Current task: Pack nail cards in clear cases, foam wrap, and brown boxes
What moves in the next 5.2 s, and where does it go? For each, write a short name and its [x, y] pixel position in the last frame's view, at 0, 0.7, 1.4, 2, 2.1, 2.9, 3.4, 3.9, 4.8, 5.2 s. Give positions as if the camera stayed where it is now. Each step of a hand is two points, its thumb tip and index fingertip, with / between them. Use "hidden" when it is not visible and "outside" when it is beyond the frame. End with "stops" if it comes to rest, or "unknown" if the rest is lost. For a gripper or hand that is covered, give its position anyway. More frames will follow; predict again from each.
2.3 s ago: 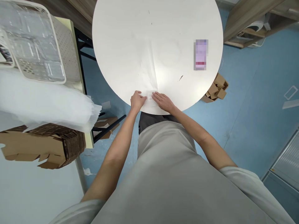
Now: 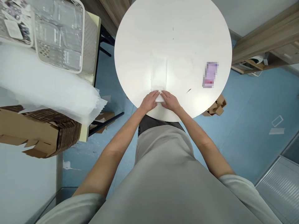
white foam wrap around a clear case: [159, 83] [164, 86] [163, 92] [162, 89] [162, 88] [162, 94] [161, 91] [152, 90] [128, 48] [132, 49]
left hand: [157, 103]/[161, 93] [158, 96]/[156, 97] [157, 106]/[162, 97] [161, 91]/[157, 95] [161, 90]/[157, 91] [159, 101]/[162, 92] [154, 95]/[150, 90] [150, 92]/[149, 91] [124, 51]/[123, 50] [127, 53]/[127, 51]
right hand: [162, 102]/[160, 94] [166, 94]/[166, 92] [163, 106]/[162, 97] [165, 91]/[166, 87] [164, 91]/[164, 86] [162, 100]/[162, 92] [163, 93]/[163, 94] [153, 88]/[154, 95] [127, 45]/[131, 56] [133, 57]/[139, 54]

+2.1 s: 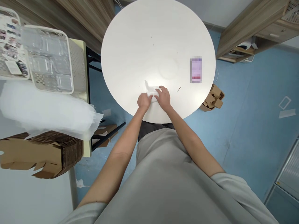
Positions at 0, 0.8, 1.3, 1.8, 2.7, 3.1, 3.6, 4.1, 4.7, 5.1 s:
white foam wrap around a clear case: [152, 92] [153, 98] [151, 95] [142, 96] [113, 62] [117, 62] stops
brown cardboard mailer box: [31, 156] [31, 156] [31, 156] [31, 156] [31, 156] [31, 156] [31, 156] [31, 156] [32, 155] [22, 160]
left hand: [152, 94]/[149, 95] [152, 105]/[154, 95] [146, 100]/[141, 96] [140, 98]/[141, 97] [109, 65]/[108, 65] [113, 66]/[113, 65] [104, 99]/[106, 97] [65, 145]/[62, 143] [60, 155]/[63, 150] [42, 167]/[46, 161]
right hand: [155, 94]/[155, 90] [154, 103]/[154, 96] [153, 96]/[155, 97] [142, 93]/[145, 101] [110, 59]/[116, 68] [119, 69]/[125, 65] [123, 86]/[126, 84] [121, 117]/[123, 116] [92, 143]/[99, 138] [90, 149]/[96, 144]

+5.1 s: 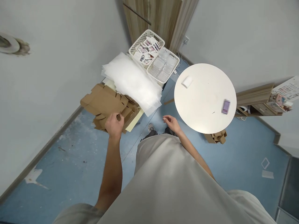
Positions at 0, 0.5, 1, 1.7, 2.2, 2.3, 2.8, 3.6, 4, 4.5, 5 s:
brown cardboard mailer box: [104, 105] [128, 75] [214, 93] [198, 102] [195, 102] [195, 102] [197, 102] [195, 103] [197, 103] stops
left hand: [120, 115]/[120, 114] [144, 105]/[147, 96] [204, 107]/[214, 107] [192, 116]/[194, 115] [189, 103]/[185, 97] [190, 102]/[187, 97] [192, 98]/[190, 101] [188, 102]/[183, 99] [189, 101]/[186, 101] [186, 108]/[186, 105] [185, 108]/[186, 106]
right hand: [164, 118]/[162, 118] [177, 110]/[174, 110] [227, 104]/[221, 103] [207, 114]/[205, 114] [199, 105]/[201, 104] [199, 105]/[202, 103] [194, 109]/[200, 105] [193, 116]/[198, 106] [193, 116]/[198, 106] [194, 116]/[198, 106] [204, 116]/[203, 115]

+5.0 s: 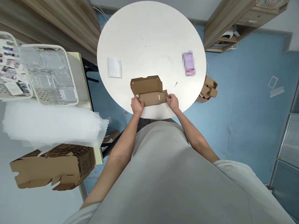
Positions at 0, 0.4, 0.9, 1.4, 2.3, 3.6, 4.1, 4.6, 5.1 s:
white foam wrap around a clear case: [115, 68] [115, 68] [115, 68] [115, 68] [115, 68] [145, 103] [149, 94] [149, 95] [149, 97]
left hand: [141, 102]/[140, 100] [142, 103]/[141, 100] [142, 103]/[142, 100] [143, 105]/[143, 102] [137, 96]/[138, 94] [145, 105]/[141, 100] [147, 94]/[144, 88] [147, 95]/[146, 93] [138, 90]/[136, 89]
right hand: [167, 98]/[167, 96] [157, 100]/[157, 100] [161, 96]/[160, 97] [162, 99]/[161, 99] [158, 96]/[160, 99] [147, 104]/[147, 100] [151, 92]/[153, 90] [152, 93]/[154, 93] [159, 94]/[162, 97]

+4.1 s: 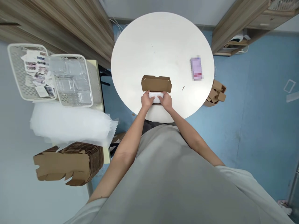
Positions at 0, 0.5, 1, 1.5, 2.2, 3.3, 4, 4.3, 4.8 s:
brown cardboard mailer box: [156, 90] [156, 90] [156, 92] [156, 96] [159, 104] [159, 108] stops
left hand: [154, 97]/[152, 91] [154, 98]/[154, 97] [146, 94]/[144, 92] [146, 93]/[146, 89] [151, 115]/[149, 104] [151, 114]/[153, 113] [152, 116]/[152, 114] stops
right hand: [159, 96]/[160, 93] [159, 97]/[161, 97] [166, 98]/[169, 101] [167, 94]/[166, 88] [169, 114]/[168, 102] [169, 112]/[169, 111] [168, 114]/[168, 114] [169, 114]/[168, 113] [169, 113]/[167, 106]

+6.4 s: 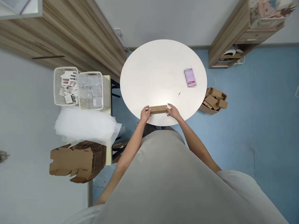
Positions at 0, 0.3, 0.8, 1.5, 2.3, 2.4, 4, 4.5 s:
brown cardboard mailer box: [158, 110] [159, 115] [171, 123] [204, 115] [241, 96] [241, 96] hidden hidden
left hand: [151, 109]/[149, 107] [152, 116]/[151, 116] [161, 127]/[159, 123] [200, 115]/[197, 113] [231, 107]/[229, 105] [223, 111]/[221, 110] unknown
right hand: [165, 108]/[166, 106] [165, 115]/[166, 113] [178, 133]/[181, 130] [215, 121]/[214, 124] [245, 109]/[242, 109] [237, 109]/[235, 110] [124, 142]/[125, 140] [110, 117]/[111, 112]

